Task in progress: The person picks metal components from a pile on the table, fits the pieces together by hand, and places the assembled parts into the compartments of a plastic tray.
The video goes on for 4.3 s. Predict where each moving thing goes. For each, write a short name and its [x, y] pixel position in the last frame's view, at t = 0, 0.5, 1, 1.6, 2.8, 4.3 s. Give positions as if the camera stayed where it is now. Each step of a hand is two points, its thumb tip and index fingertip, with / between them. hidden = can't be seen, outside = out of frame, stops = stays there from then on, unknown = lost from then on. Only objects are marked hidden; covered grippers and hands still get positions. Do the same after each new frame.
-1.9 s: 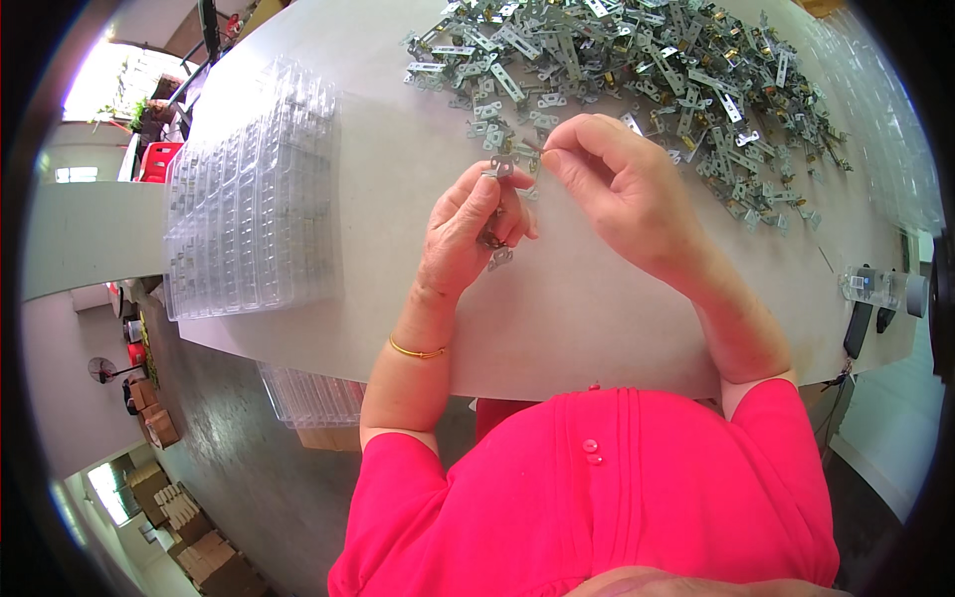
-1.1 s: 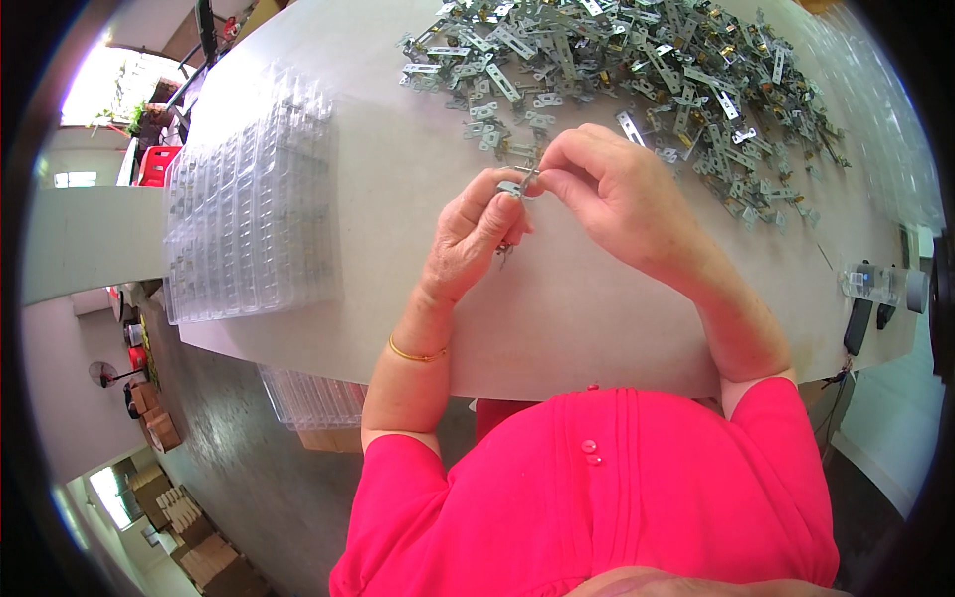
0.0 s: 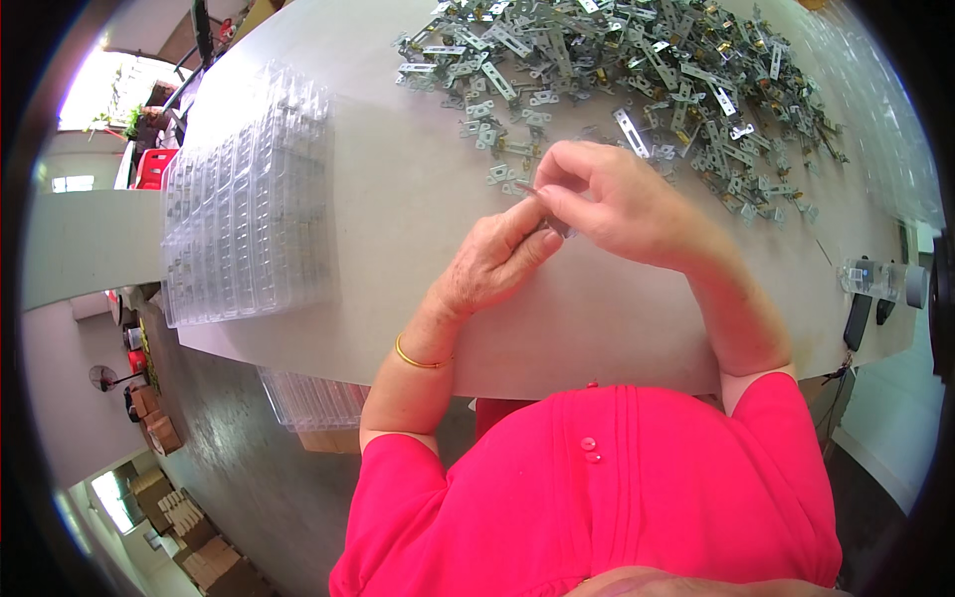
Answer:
thin metal pin: [527, 188] [515, 173] [529, 158] [519, 173] [500, 223] [502, 246]
hinged metal bracket: [549, 222] [509, 201] [515, 200] [502, 162] [426, 137] [187, 245]
left hand: [556, 237]/[556, 226] [527, 199]/[524, 179] [505, 195]/[525, 150] [514, 196]/[488, 123] [438, 156]/[423, 127] [191, 246]/[187, 244]
right hand: [551, 191]/[554, 193] [545, 168]/[548, 169] [554, 155]/[557, 152] [549, 175]/[553, 170] [522, 224]/[527, 221] [517, 245]/[522, 246]

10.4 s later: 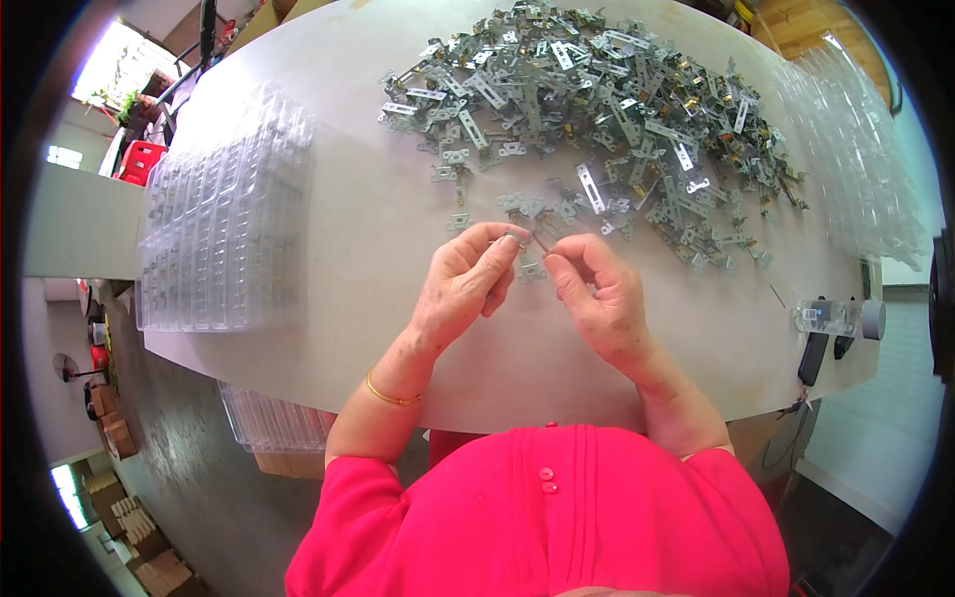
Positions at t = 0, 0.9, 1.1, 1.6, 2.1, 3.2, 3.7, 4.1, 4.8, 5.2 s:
thin metal pin: [540, 243] [538, 250] [538, 251] [542, 258] [548, 254] [539, 251] [548, 263] [551, 274] [580, 169] [555, 148]
hinged metal bracket: [512, 245] [504, 245] [508, 252] [522, 255] [529, 263] [532, 264] [530, 276] [534, 272] [530, 187] [472, 151]
left hand: [510, 237]/[525, 240] [508, 241]/[517, 235] [515, 248]/[524, 243] [519, 259]/[517, 239] [528, 271]/[526, 243] [524, 263]/[530, 252] [535, 289]/[537, 236] [527, 265]/[533, 230] [485, 180]/[513, 152] [471, 150]/[501, 138]
right hand: [551, 264]/[554, 261] [551, 270]/[558, 264] [551, 270]/[558, 261] [549, 269]/[556, 243] [555, 263]/[556, 247] [553, 266]/[551, 257] [557, 269]/[549, 266] [558, 282]/[561, 274] [592, 180]/[577, 177] [552, 158]/[548, 154]

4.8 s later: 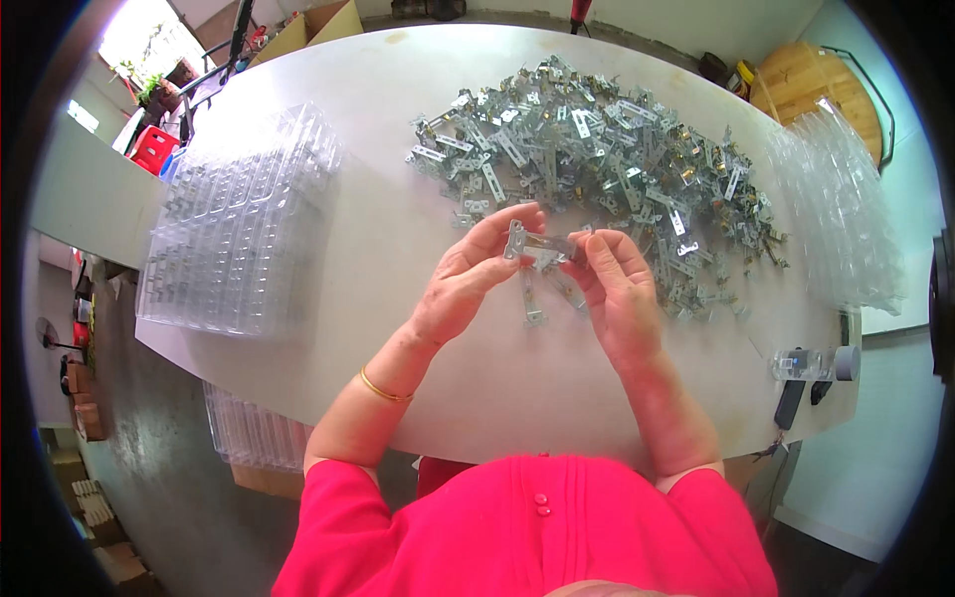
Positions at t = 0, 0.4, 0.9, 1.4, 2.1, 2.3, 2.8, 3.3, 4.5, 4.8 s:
thin metal pin: [588, 231] [568, 210] [521, 211] [521, 215] [525, 225] [542, 203] [530, 206] [531, 216] [533, 206] [517, 221]
hinged metal bracket: [543, 243] [495, 205] [498, 243] [501, 239] [516, 236] [532, 243] [500, 243] [510, 232] [500, 244] [499, 249]
left hand: [506, 234]/[531, 210] [494, 204]/[521, 196] [502, 218]/[515, 210] [507, 223]/[517, 214] [524, 239]/[531, 224] [525, 235]/[534, 226] [500, 213]/[524, 217] [510, 224]/[526, 224] [515, 244]/[509, 247] [514, 245]/[510, 244]
right hand: [597, 241]/[584, 238] [565, 219]/[561, 215] [533, 220]/[535, 217] [537, 224]/[543, 222] [538, 230]/[540, 222] [549, 212]/[551, 202] [550, 217]/[551, 214] [554, 220]/[553, 215] [550, 216]/[551, 213] [536, 230]/[538, 226]

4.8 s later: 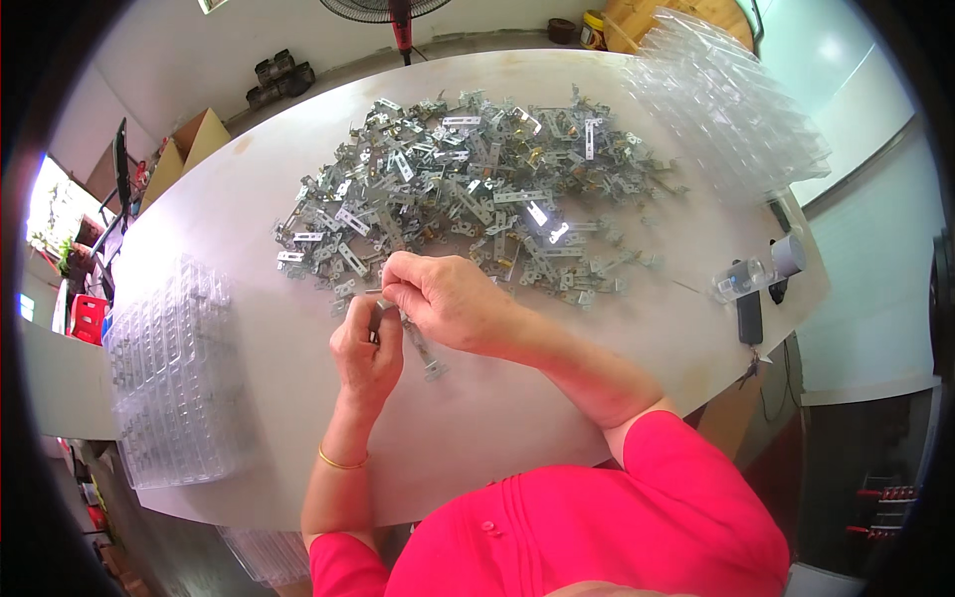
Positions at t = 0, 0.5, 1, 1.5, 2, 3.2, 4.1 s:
thin metal pin: [373, 291] [397, 262] [385, 276] [392, 281] [404, 275] [373, 424] [362, 425]
hinged metal bracket: [378, 318] [403, 292] [375, 281] [390, 283] [408, 279] [291, 305] [296, 312]
left hand: [390, 308]/[385, 309] [401, 317]/[413, 284] [394, 297]/[379, 255] [405, 301]/[380, 256] [421, 301]/[393, 254] [306, 317]/[293, 305] [298, 320]/[287, 318]
right hand: [393, 291]/[395, 285] [405, 261]/[406, 259] [410, 276]/[408, 270] [411, 283]/[414, 279] [420, 280]/[421, 278] [383, 419]/[386, 417] [377, 421]/[376, 415]

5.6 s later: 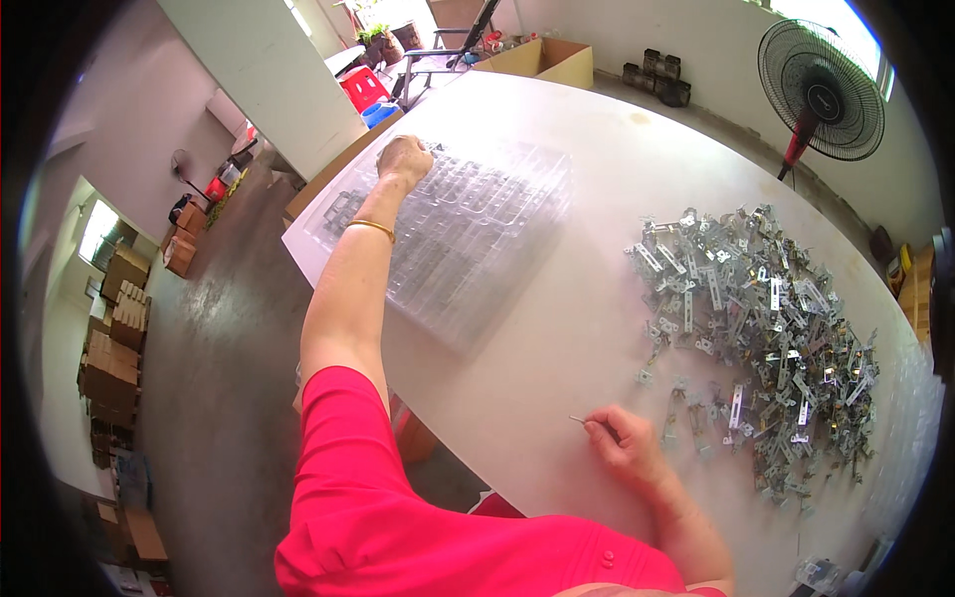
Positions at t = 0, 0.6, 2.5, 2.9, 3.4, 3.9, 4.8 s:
thin metal pin: [577, 419] [577, 421] [538, 445] [620, 419] [741, 363] [763, 353] [757, 359]
hinged metal bracket: [670, 418] [670, 418] [689, 406] [684, 382] [711, 410] [735, 409] [735, 381]
left hand: [422, 157]/[421, 152] [430, 157]/[424, 156] [680, 368]/[671, 365] [696, 344]/[689, 342] [740, 390]/[731, 372] [740, 342]/[755, 361] [730, 339]/[723, 367]
right hand: [589, 428]/[591, 423] [590, 431]/[591, 424] [561, 451]/[566, 449] [654, 419]/[656, 418] [747, 375]/[748, 370] [769, 371]/[772, 365] [763, 375]/[766, 374]

